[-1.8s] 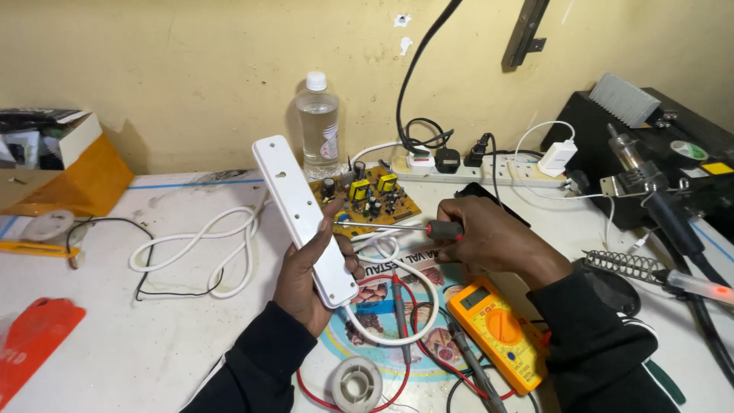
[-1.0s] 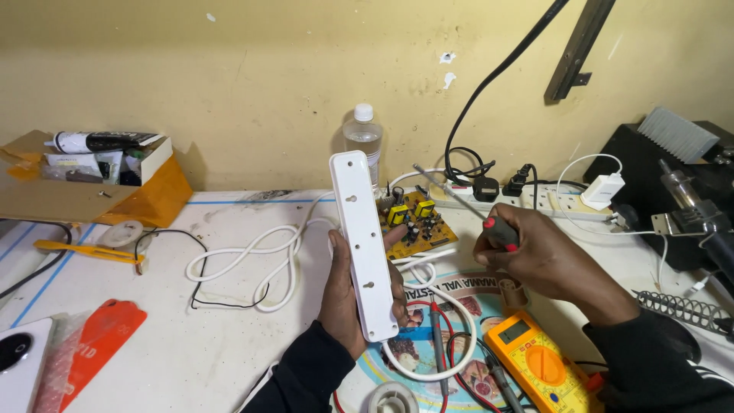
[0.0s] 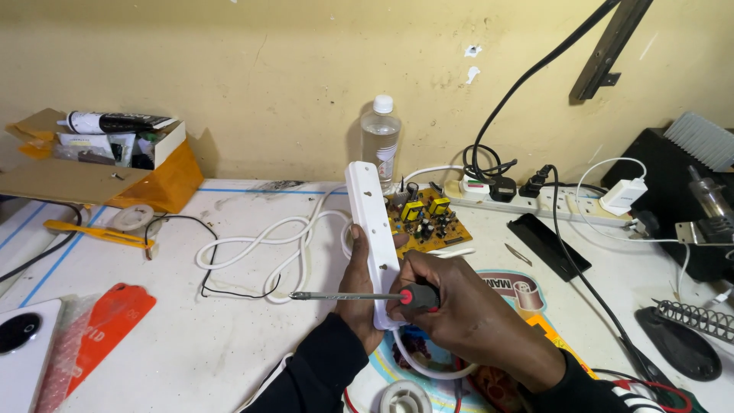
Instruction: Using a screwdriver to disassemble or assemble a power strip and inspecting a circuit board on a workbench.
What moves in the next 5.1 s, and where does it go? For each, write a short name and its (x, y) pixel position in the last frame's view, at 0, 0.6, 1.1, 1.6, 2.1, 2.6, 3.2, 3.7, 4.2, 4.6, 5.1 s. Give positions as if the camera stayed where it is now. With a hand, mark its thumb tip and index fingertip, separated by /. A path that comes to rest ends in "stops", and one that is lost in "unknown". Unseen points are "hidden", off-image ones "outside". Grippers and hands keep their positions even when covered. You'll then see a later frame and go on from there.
white power strip: (376, 243) (372, 237) (362, 233) (360, 231) (353, 232) (351, 232) (352, 233) (352, 234) (349, 233) (355, 233) (357, 233)
black and red screwdriver: (401, 296) (457, 243) (474, 263) (470, 277) (473, 278) (479, 270) (479, 275) (478, 273) (477, 279) (482, 284) (481, 289)
left hand: (349, 232)/(407, 239) (342, 226)/(402, 218) (338, 221)/(397, 216) (338, 221)/(390, 216) (386, 238)/(390, 226) (382, 236)/(384, 229) (384, 236)/(385, 233) (384, 237)/(384, 235) (386, 240)/(383, 236) (394, 245)/(385, 240) (398, 248)/(391, 243)
right hand: (394, 310)/(410, 309) (478, 267)/(467, 235) (481, 260)/(488, 250) (498, 272)/(456, 264) (478, 236)/(521, 276) (498, 257)/(481, 258) (500, 267)/(474, 263) (491, 233)/(482, 243) (495, 285)/(469, 271) (505, 280)/(481, 267) (488, 272)/(476, 276)

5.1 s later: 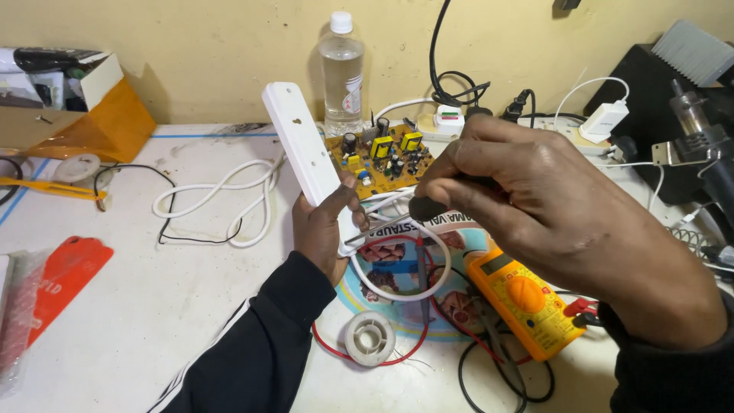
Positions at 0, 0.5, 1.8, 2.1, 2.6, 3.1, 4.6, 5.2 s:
white power strip: (312, 169) (315, 170) (309, 169) (311, 167) (337, 156) (344, 156) (332, 157) (337, 158)
black and red screwdriver: (424, 209) (433, 210) (413, 215) (421, 219) (447, 270) (444, 275) (449, 265) (453, 271)
left hand: (356, 182)/(351, 178) (357, 183)/(350, 180) (349, 178)/(346, 177) (346, 176)/(347, 171) (380, 200)/(363, 205) (382, 201)/(368, 207) (371, 189)/(378, 170) (377, 206)/(381, 197)
right hand: (428, 189)/(423, 198) (433, 171)/(452, 214) (418, 221)/(406, 219) (425, 225)/(428, 217) (463, 327)/(410, 268) (448, 308)/(419, 270) (496, 317)/(439, 265) (450, 274)/(437, 275)

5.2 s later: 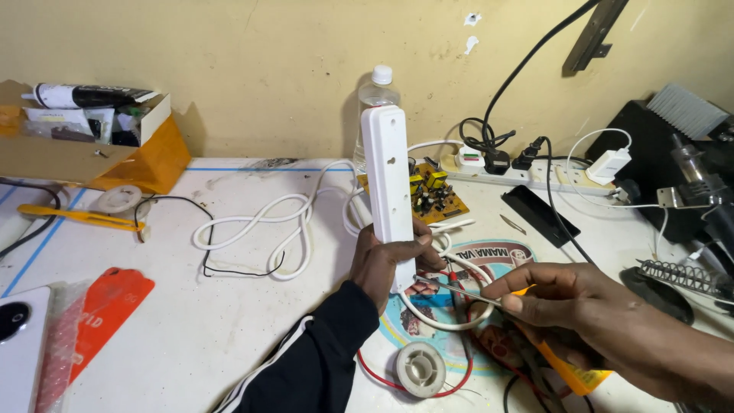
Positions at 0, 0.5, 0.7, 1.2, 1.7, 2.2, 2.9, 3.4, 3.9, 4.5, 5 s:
white power strip: (390, 197) (391, 195) (388, 200) (379, 218) (388, 222) (404, 233) (397, 231) (400, 234) (400, 236) (401, 237) (394, 244)
black and red screwdriver: (505, 305) (502, 313) (511, 320) (524, 275) (505, 227) (509, 223) (516, 237) (504, 233) (501, 232) (498, 220) (494, 221)
left hand: (430, 242)/(431, 233) (432, 247)/(431, 236) (432, 250)/(435, 226) (420, 233)/(420, 190) (428, 232)/(422, 190) (441, 246)/(431, 223) (428, 232)/(426, 197) (429, 245)/(427, 208) (429, 237)/(426, 207) (434, 239)/(429, 209) (432, 244)/(430, 219)
right hand: (503, 307)/(488, 308) (533, 328)/(489, 318) (508, 335)/(495, 317) (524, 302)/(516, 269) (507, 239)/(482, 229) (535, 231)/(483, 221) (520, 255)/(495, 234) (512, 250)/(490, 235) (506, 248)/(484, 234) (510, 225)/(475, 218) (483, 224)/(481, 232)

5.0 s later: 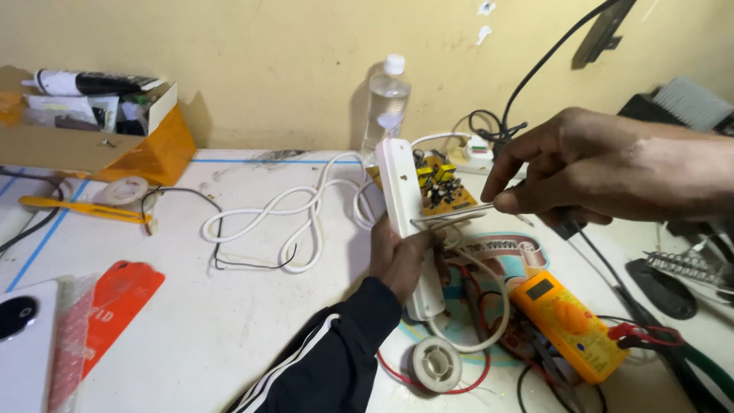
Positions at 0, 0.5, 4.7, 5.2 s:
white power strip: (409, 228) (419, 225) (423, 226) (427, 228)
black and red screwdriver: (516, 203) (524, 196) hidden (593, 119)
left hand: (449, 228)/(446, 204) (447, 220)/(438, 198) (421, 204)/(410, 143) (427, 207)/(416, 147)
right hand: (505, 206)/(502, 215) (535, 205)/(530, 189) unknown

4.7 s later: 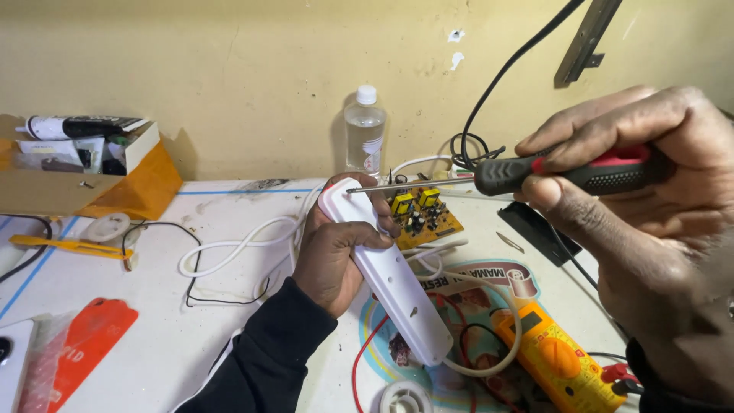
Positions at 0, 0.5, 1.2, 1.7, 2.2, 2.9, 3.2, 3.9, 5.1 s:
white power strip: (385, 271) (388, 273) (392, 274) (386, 268) (345, 257) (419, 281) (389, 251) (366, 242) (469, 282)
black and red screwdriver: hidden (508, 178) (540, 177) (537, 181) (588, 188) (522, 266) (534, 281) stops
left hand: (382, 247)/(370, 185) (387, 251)/(375, 189) (397, 259)/(386, 196) (392, 254)/(379, 190) (331, 170)/(319, 147) (442, 200)/(400, 165) (322, 163)/(325, 180) (348, 187)/(338, 197) (442, 318)/(433, 266)

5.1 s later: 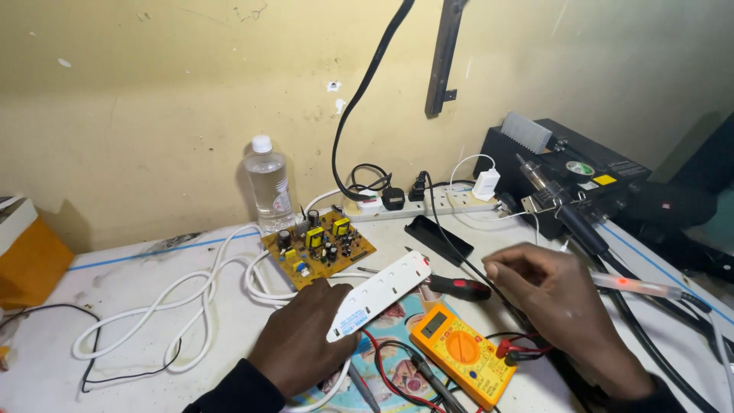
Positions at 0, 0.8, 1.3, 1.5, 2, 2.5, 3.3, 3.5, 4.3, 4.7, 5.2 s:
white power strip: (380, 296) (382, 279) (375, 289) (388, 279) (397, 304) (398, 311) (392, 308) (391, 309) (392, 317) (373, 305) (396, 296)
black and red screwdriver: (438, 283) (438, 283) (438, 283) (438, 283) hidden hidden (477, 262) (496, 243) (290, 249) (306, 257) (335, 285)
black plug with cord: (417, 189) (415, 187) (443, 172) (450, 207) (431, 273) (433, 285) (496, 245) (530, 227) (378, 263) (399, 249) (426, 256)
left hand: (359, 335)/(348, 288) (366, 319)/(344, 277) (386, 305)/(381, 294) (389, 304)/(381, 288) (424, 352)/(389, 296) (383, 367)/(384, 291) (417, 361)/(382, 297) (410, 340)/(382, 295) (331, 255)/(349, 260) (353, 268)/(370, 264) (364, 288)/(379, 294)
right hand: (487, 266)/(482, 261) (414, 177)/(426, 183) (439, 166)/(434, 167) (455, 209)/(450, 200) (426, 290)/(423, 271) (428, 296)/(424, 279) (486, 271)/(484, 238) (502, 253)/(514, 218) (418, 310)/(378, 288) (409, 329)/(392, 273) (418, 327)/(421, 286)

